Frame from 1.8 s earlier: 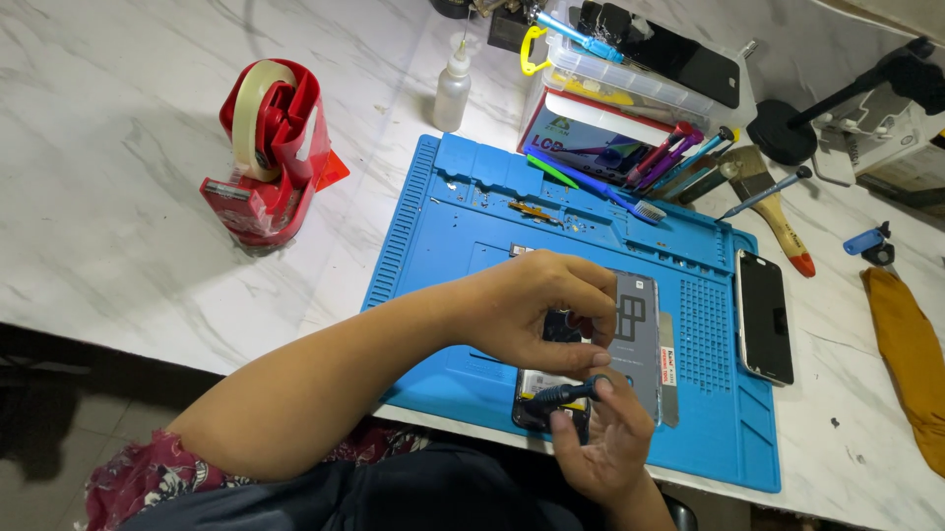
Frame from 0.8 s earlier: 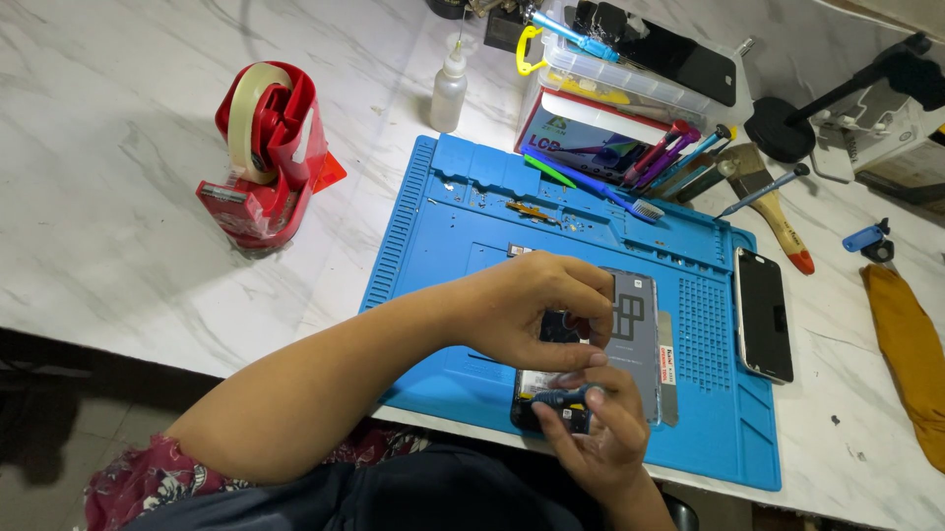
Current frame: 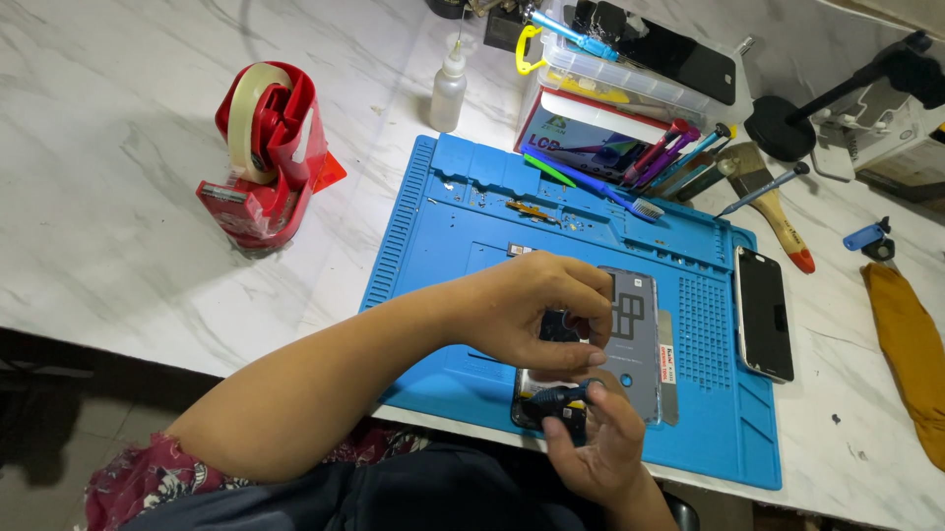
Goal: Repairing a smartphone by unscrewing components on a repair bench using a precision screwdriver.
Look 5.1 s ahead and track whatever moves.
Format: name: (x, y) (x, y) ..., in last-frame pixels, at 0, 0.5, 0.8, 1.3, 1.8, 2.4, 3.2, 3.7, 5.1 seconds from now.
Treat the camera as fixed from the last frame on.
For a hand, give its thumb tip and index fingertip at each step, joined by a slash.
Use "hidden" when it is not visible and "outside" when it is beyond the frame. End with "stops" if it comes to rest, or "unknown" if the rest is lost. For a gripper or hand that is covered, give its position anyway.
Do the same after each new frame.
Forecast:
black precision screwdriver: (558, 397) (557, 400) (562, 386) (604, 390) (625, 409) (609, 402) (600, 416) (600, 419) (611, 416)
left hand: (599, 358)/(596, 350) (601, 360)/(596, 351) (564, 352)/(579, 362) (527, 401)/(533, 392) (537, 384)/(533, 380) (536, 405)/(527, 380) (542, 381)/(542, 380) stops
right hand: (552, 424)/(595, 395) (547, 418)/(583, 396) (541, 407)/(596, 375) (573, 395)/(666, 385) (593, 414)/(683, 411) (579, 408)/(655, 390) (578, 420)/(632, 423) (573, 428)/(633, 426) (591, 421)/(650, 422)

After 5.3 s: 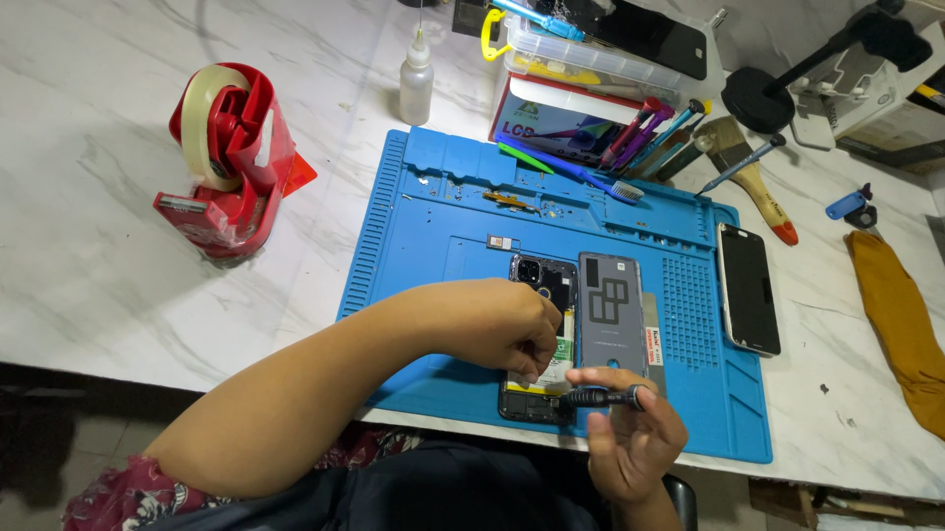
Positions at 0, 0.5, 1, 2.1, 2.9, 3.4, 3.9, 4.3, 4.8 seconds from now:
black precision screwdriver: (595, 397) (595, 396) (591, 398) (617, 404) (597, 392) (600, 393) (601, 399) (619, 413) (629, 414)
left hand: (530, 378)/(533, 375) (530, 379)/(531, 375) (534, 377)/(532, 376) (553, 399)/(546, 397) (556, 387)/(543, 382) (559, 366)/(536, 359) (540, 373)/(536, 375) (539, 390)/(540, 390) (544, 393)/(543, 390)
right hand: (597, 414)/(644, 391) (584, 405)/(636, 389) (562, 418)/(624, 397) (594, 410)/(674, 406) (576, 403)/(645, 381) (575, 403)/(646, 386) (575, 407)/(649, 397) (587, 414)/(665, 420) (599, 415)/(683, 429)

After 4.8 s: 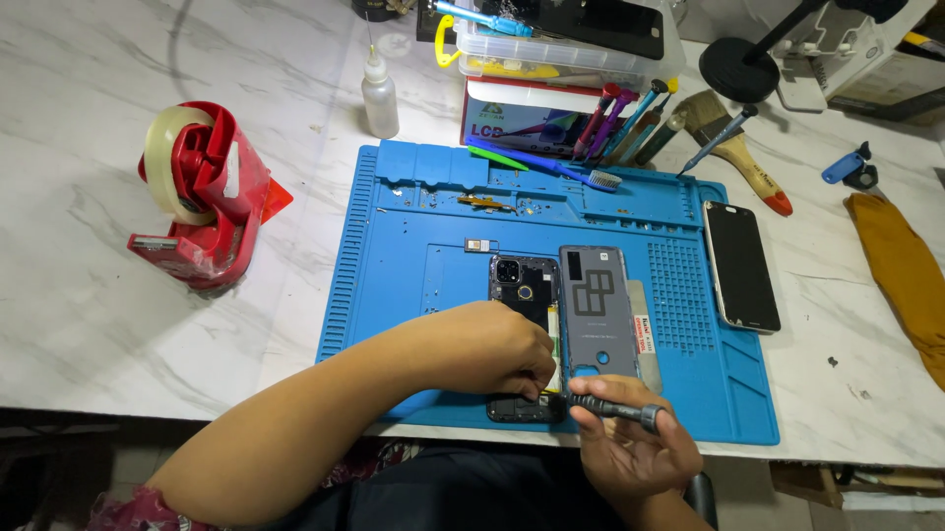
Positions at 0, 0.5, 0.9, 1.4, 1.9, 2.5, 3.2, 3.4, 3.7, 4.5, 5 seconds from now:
black precision screwdriver: (607, 407) (611, 393) (607, 394) (607, 393) (604, 394) (603, 397) (595, 404) (590, 404) (582, 393) (569, 394) (569, 398)
left hand: (530, 392)/(528, 389) (512, 358)/(507, 362) (461, 306)/(452, 308) (392, 288)/(410, 293) (451, 274)/(441, 268) (560, 409)/(565, 398) (559, 408)/(549, 395) (557, 391)/(545, 399) (552, 388)/(539, 401) (555, 397)/(563, 382) (564, 407)/(555, 392)
right hand: (580, 411)/(659, 418) (591, 402)/(657, 387) (580, 397)/(646, 386) (579, 399)/(646, 387) (583, 405)/(633, 389) (575, 403)/(635, 392) (577, 413)/(608, 400) (575, 413)/(613, 400) (560, 399)/(595, 382) (558, 402)/(580, 387) (574, 406)/(583, 384)

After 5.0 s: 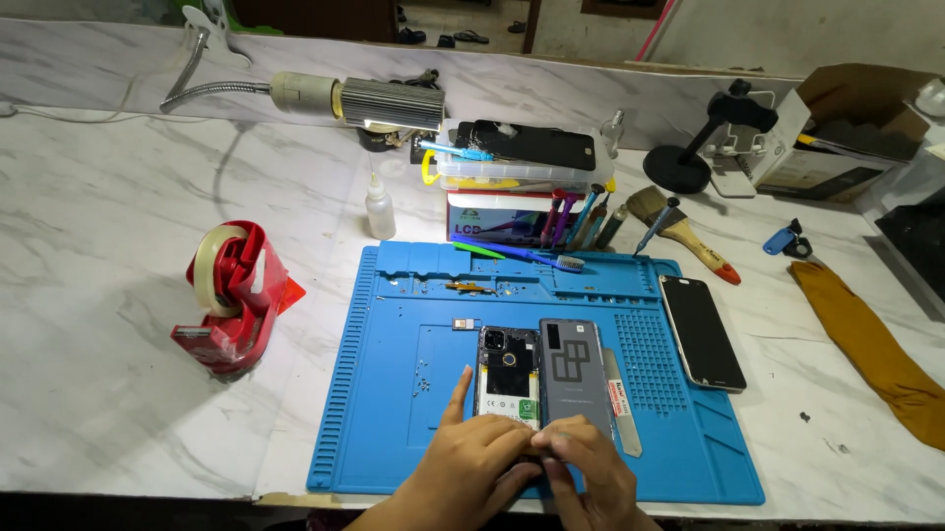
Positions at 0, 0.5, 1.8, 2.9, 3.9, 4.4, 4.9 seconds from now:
black precision screwdriver: (543, 453) (546, 461) (558, 454) (561, 451) (580, 449) (558, 460) (555, 457)
left hand: (540, 462)/(533, 450) (540, 465)/(549, 411) (532, 452)/(537, 445) (537, 453)/(536, 442) (544, 470)/(533, 455) (526, 434)/(523, 439) (525, 432)/(519, 436)
right hand: (551, 463)/(552, 437) (543, 475)/(563, 456) (575, 468)/(578, 440) (543, 460)/(571, 442) (563, 462)/(621, 437) (545, 476)/(582, 448) (538, 475)/(575, 446)

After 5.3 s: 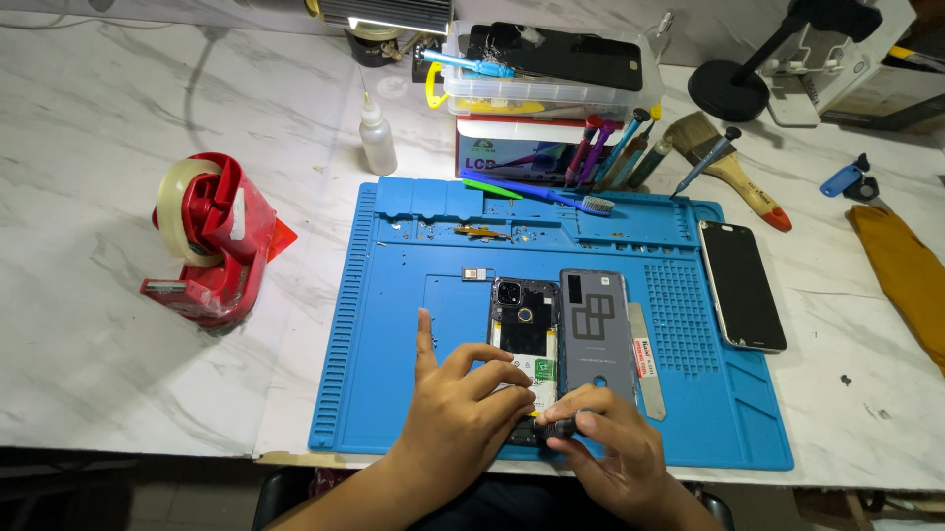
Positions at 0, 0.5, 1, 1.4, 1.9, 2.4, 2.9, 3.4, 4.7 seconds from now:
left hand: (536, 400)/(526, 407) (444, 362)/(464, 362) (418, 337)/(446, 323) (533, 428)/(534, 420) (534, 422)/(530, 424) (532, 424)/(531, 424) (534, 422)/(528, 424) (533, 433)/(526, 428) (534, 443)/(534, 426)
right hand: (552, 443)/(579, 415) (572, 455)/(592, 424) (575, 448)/(594, 407) (575, 456)/(591, 422) (580, 450)/(594, 413) (559, 448)/(585, 425) (548, 446)/(583, 426) (562, 445)/(605, 414) (573, 448)/(598, 417)

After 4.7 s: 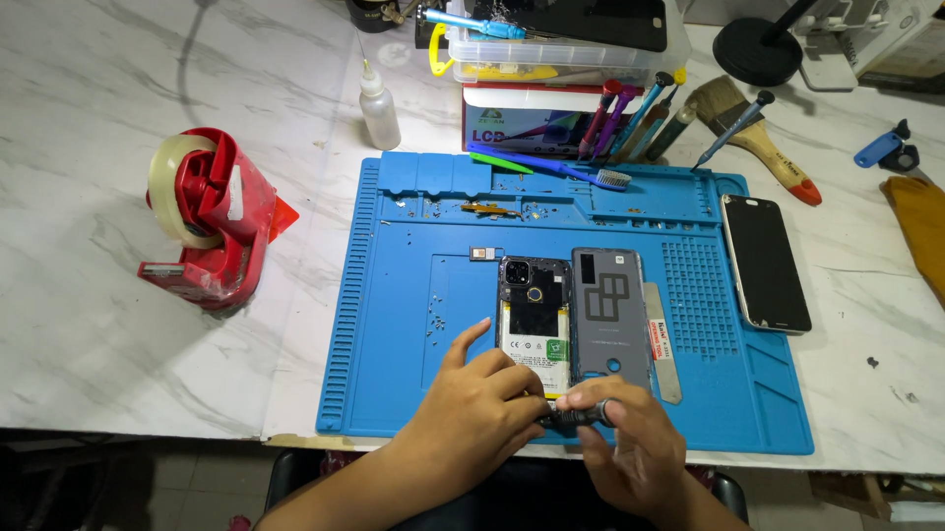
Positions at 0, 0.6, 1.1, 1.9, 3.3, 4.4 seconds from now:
black precision screwdriver: (579, 416) (581, 414) (594, 417) (608, 402) (596, 413) (630, 388)
left hand: (543, 427)/(543, 410) (549, 428)/(544, 412) (555, 417)/(540, 409) (435, 344)/(451, 346) (527, 400)/(518, 393) (535, 400)/(522, 392)
right hand: (583, 435)/(610, 405) (593, 434)/(609, 398) (570, 431)/(629, 414) (583, 422)/(626, 388) (566, 423)/(599, 410) (661, 374)/(628, 372)

